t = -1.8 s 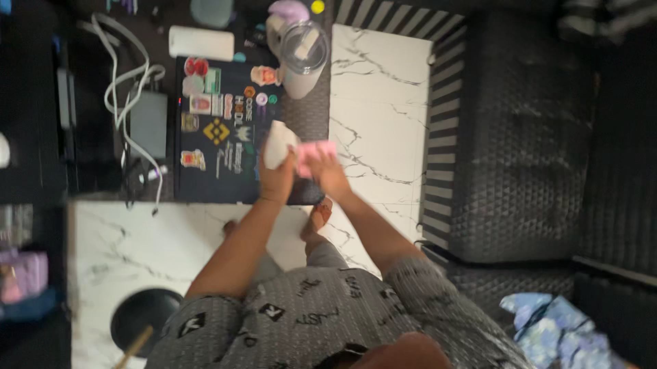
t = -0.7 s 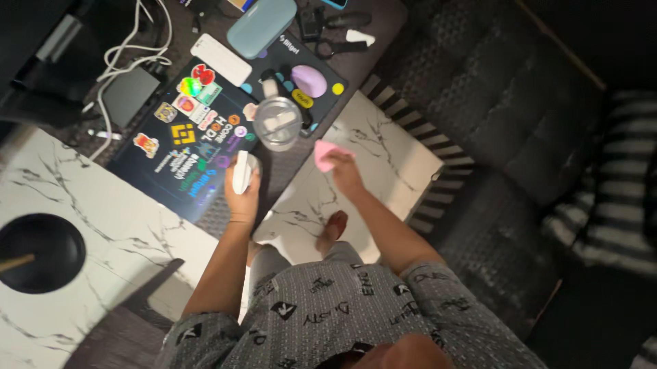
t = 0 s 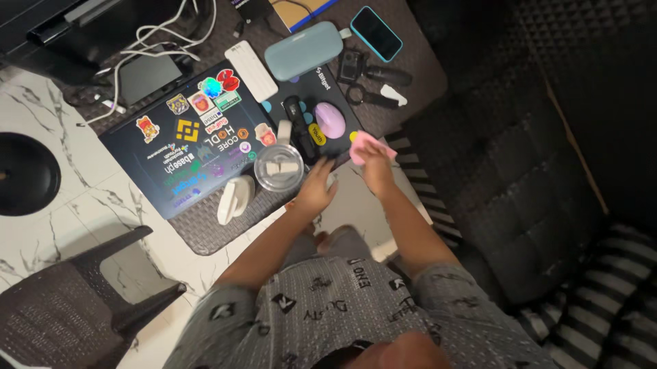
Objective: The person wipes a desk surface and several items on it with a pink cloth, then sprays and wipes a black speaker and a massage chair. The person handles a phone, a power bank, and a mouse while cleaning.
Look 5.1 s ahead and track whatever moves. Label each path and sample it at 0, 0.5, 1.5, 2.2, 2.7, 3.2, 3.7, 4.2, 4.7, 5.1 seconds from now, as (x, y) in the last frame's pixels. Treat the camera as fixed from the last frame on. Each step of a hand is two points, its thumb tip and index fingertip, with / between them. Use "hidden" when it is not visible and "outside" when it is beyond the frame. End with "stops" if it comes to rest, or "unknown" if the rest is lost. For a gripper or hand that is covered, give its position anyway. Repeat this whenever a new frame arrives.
pink cloth: (368, 148) (367, 136) (311, 93) (379, 141) (293, 107) (278, 107) (309, 142) (324, 163) (367, 140) (303, 48)
purple computer mouse: (330, 119) (328, 114) (338, 156) (332, 109) (336, 114) stops
slim black pocket gimbal camera: (299, 125) (299, 125) (299, 125) (299, 125) (302, 147) (310, 158) (327, 204) (319, 197) (305, 136) (306, 133)
left hand: (332, 186)/(327, 163) (343, 123)/(318, 102) (350, 166)/(335, 145) (349, 119)/(329, 97) (322, 159)/(295, 153) (330, 175)/(307, 172) (338, 231)/(330, 220) (331, 226)/(320, 212) (326, 160)/(306, 158) (329, 153)/(306, 151)
right hand: (365, 164)/(355, 151) (370, 148)/(358, 142) (315, 106)/(307, 105) (388, 143)/(373, 133) (298, 116)/(279, 113) (293, 120)/(279, 116) (311, 151)/(297, 146) (327, 172)/(315, 166) (370, 152)/(361, 152) (319, 66)/(302, 65)

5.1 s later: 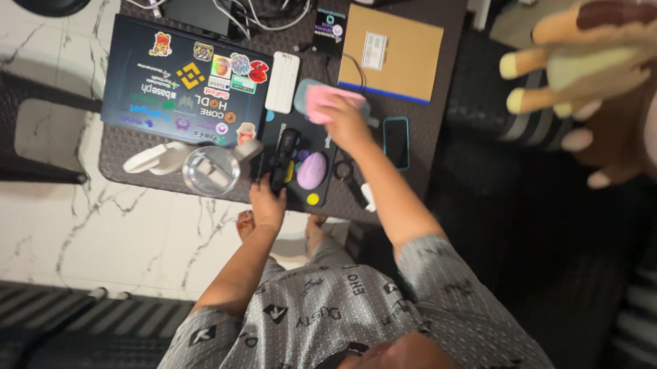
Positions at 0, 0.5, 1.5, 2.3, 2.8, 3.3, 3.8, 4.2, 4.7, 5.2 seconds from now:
pink cloth: (331, 103) (341, 100) (286, 79) (322, 17) (370, 35) (387, 19) (436, 1) outside (461, 21) (444, 98)
left hand: (284, 191)/(266, 173) (317, 163)/(298, 138) (299, 124)/(278, 104) (332, 111)/(324, 82) (357, 86)/(353, 67) (365, 90)/(350, 65) (367, 94)/(353, 66) (370, 91)/(353, 65) (369, 89)/(352, 64) (364, 83)/(351, 64)
right hand: (332, 125)/(319, 113) (338, 124)/(328, 108) (280, 96)/(277, 95) (320, 39)/(316, 20) (364, 53)/(367, 30) (383, 36)/(379, 24) (427, 13)/outside outside (456, 29)/(463, 14) (436, 111)/(442, 94)

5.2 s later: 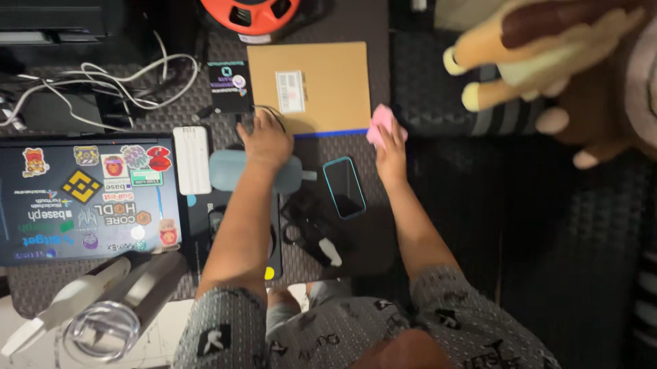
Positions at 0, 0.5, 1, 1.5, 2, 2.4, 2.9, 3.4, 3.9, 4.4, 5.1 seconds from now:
pink cloth: (384, 125) (338, 163) (349, 190) (362, 199) (348, 160) (355, 155) (379, 224) (342, 165) (343, 174) (387, 187) (385, 222)
phone in blue case: (344, 188) (344, 188) (344, 188) (344, 188) (345, 195) (361, 195) (361, 210) (311, 220) (294, 227) (332, 216) (358, 205)
left hand: (287, 135)/(268, 116) (352, 230)/(347, 217) (341, 220)/(339, 219) (342, 218)/(340, 219) (326, 246)/(321, 244) (344, 205)/(336, 191) (354, 206)/(358, 193) (301, 221)/(305, 213) (297, 237)/(290, 217) (320, 211)/(336, 203) (340, 196)/(375, 193)
right hand: (380, 141)/(380, 122) (338, 181)/(328, 168) (351, 209)/(341, 198) (365, 214)/(358, 204) (332, 183)/(340, 153) (349, 182)/(349, 152) (381, 233)/(378, 221) (340, 183)/(335, 168) (347, 197)/(338, 180) (383, 200)/(383, 188) (402, 219)/(409, 178)

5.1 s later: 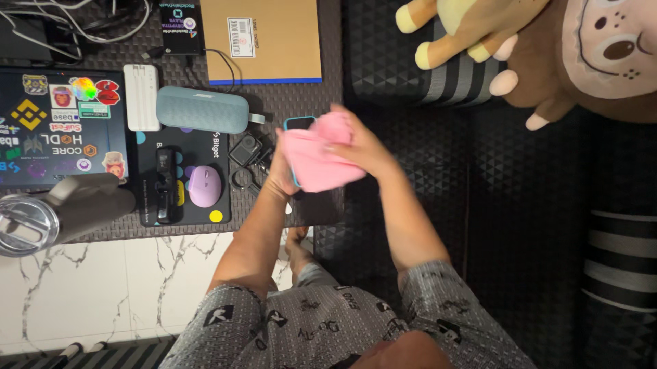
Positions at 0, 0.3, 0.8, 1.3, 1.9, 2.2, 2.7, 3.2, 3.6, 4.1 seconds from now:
pink cloth: (322, 154) (294, 155) (292, 157) (304, 109) (345, 151) (329, 179) (319, 178) (322, 189) (317, 195) (324, 228)
left hand: (279, 128)/(317, 129) (287, 126)/(316, 125) (277, 124)/(314, 126) (280, 119)/(304, 122) (289, 118)/(293, 120) (285, 113)/(283, 110) (369, 323)/(437, 277) outside/(407, 361) outside (216, 266)/(236, 250)
right hand: (339, 150)/(345, 111) (295, 159)/(299, 128) (291, 150)/(295, 127) (332, 109)/(317, 111) (368, 146)/(358, 139) (352, 174)/(346, 173) (323, 189)/(324, 169) (310, 194)/(324, 177) (300, 201)/(317, 174) (325, 233)/(325, 216)

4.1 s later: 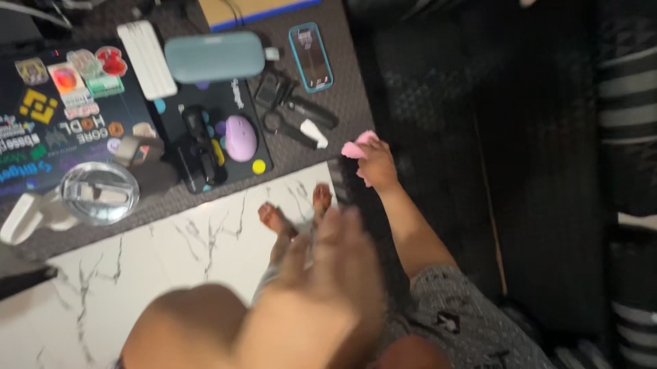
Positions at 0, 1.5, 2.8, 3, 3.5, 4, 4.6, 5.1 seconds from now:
pink cloth: (360, 151) (276, 149) (315, 182) (314, 175) (317, 171) (271, 132) (268, 128) (315, 182)
black magnifying glass: (286, 129) hidden (268, 171) (271, 166) (271, 156) (243, 167) (229, 159) (244, 147)
white paper scrap: (314, 133) (314, 133) (309, 158) (309, 156) (294, 153) (271, 174) (267, 169) (285, 158)
left hand: (292, 191)/(303, 172) (269, 152)/(279, 142) (287, 173)/(282, 176) (291, 172)/(285, 175) (297, 165)/(287, 167) (266, 173)/(259, 178) (253, 169)/(247, 171) (270, 156)/(264, 157)
right hand: (363, 155)/(358, 138) (286, 163)/(277, 139) (322, 187)/(313, 165) (324, 179)/(317, 163) (319, 168)/(314, 160) (277, 157)/(265, 133) (284, 156)/(270, 142) (308, 164)/(304, 158)

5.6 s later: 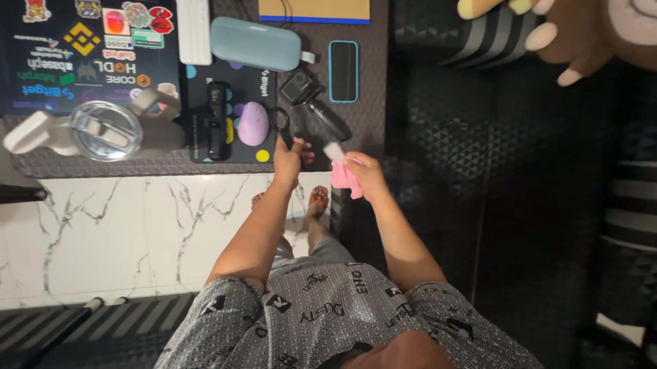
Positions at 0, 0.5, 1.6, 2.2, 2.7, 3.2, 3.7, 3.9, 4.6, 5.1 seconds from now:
pink cloth: (346, 176) (382, 170) (323, 115) (327, 129) (365, 101) (334, 93) (348, 105) (342, 100) (385, 109) (366, 147)
white paper scrap: (334, 152) (392, 132) (297, 136) hidden hidden hidden hidden hidden hidden (300, 129)
black action camera on grip: (313, 104) (313, 104) (313, 104) (306, 102) (329, 124) (345, 151) (350, 152) (347, 145) (315, 101) (316, 102)
left hand: (299, 140)/(297, 140) (301, 138)/(290, 135) (273, 117)/(304, 109) (315, 122)/(320, 123) (332, 127)/(334, 122) (356, 149)/(355, 141) (357, 153)/(359, 153) (351, 144)/(352, 139) (323, 105)/(319, 104) (312, 131)/(296, 129)
right hand: (343, 162)/(341, 158) (392, 144)/(386, 152) (325, 134)/(322, 103) (329, 141)/(328, 115) (352, 114)/(361, 89) (338, 85)/(343, 82) (350, 112)/(342, 107) (339, 103)/(337, 96) (377, 111)/(381, 99) (373, 156)/(364, 140)

